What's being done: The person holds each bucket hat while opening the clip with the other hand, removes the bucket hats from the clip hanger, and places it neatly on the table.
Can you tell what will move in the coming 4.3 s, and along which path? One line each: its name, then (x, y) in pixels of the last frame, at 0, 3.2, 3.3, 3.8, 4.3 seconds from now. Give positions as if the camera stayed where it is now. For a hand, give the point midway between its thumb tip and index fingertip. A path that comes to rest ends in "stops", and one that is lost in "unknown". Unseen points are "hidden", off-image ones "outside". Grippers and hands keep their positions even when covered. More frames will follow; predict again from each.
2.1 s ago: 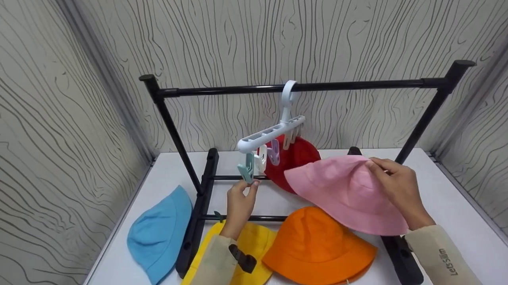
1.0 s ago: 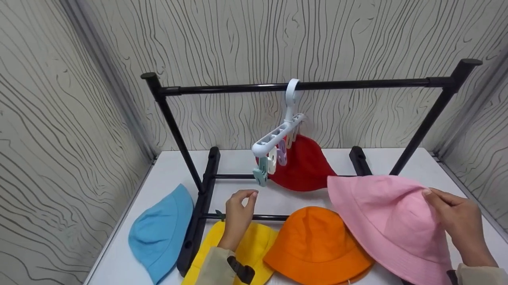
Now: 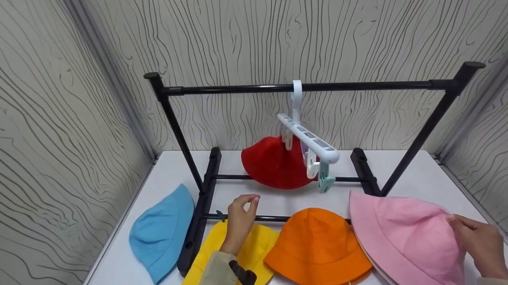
pink bucket hat: (410, 238) (405, 224) stops
left hand: (265, 203) (262, 198) (262, 197) (263, 183) (264, 173)
right hand: (458, 221) (459, 229) (459, 229) (415, 204) (382, 185)

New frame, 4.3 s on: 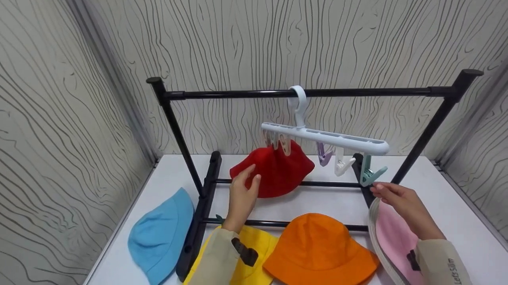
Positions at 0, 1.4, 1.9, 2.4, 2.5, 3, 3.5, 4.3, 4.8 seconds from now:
red bucket hat: (274, 171) (278, 170) (277, 171) (277, 172) (277, 172) (276, 175) (276, 180) (277, 184) (278, 186)
left hand: (264, 177) (268, 160) (268, 154) (270, 148) (271, 148) (272, 147) (275, 147) (283, 150) (283, 153)

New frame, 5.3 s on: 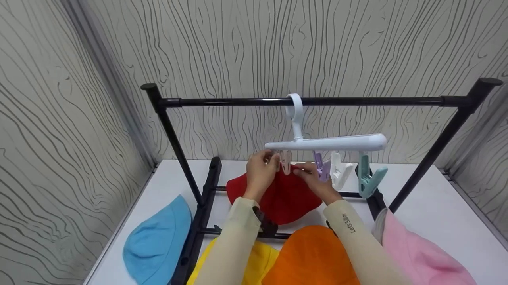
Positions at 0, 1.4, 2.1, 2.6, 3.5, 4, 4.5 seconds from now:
red bucket hat: (283, 196) (286, 199) (294, 201) (295, 200) (302, 200) (309, 197) (316, 194)
white clip hanger: (308, 144) (307, 143) (309, 142) (310, 145) (282, 149) stops
left hand: (284, 162) (284, 162) (282, 161) (282, 159) (274, 167) (270, 181) (264, 191)
right hand: (298, 176) (303, 180) (309, 184) (310, 184) (316, 184) (325, 180) (334, 177)

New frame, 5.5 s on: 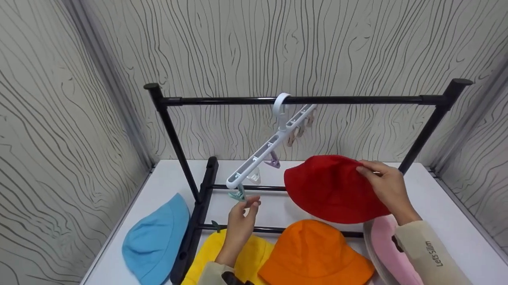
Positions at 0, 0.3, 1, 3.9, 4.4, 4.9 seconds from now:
red bucket hat: (337, 189) (352, 193) (391, 200) (425, 219) stops
left hand: (265, 206) (260, 209) (255, 206) (259, 219) (256, 222) unknown
right hand: (362, 172) (381, 176) (433, 185) unknown

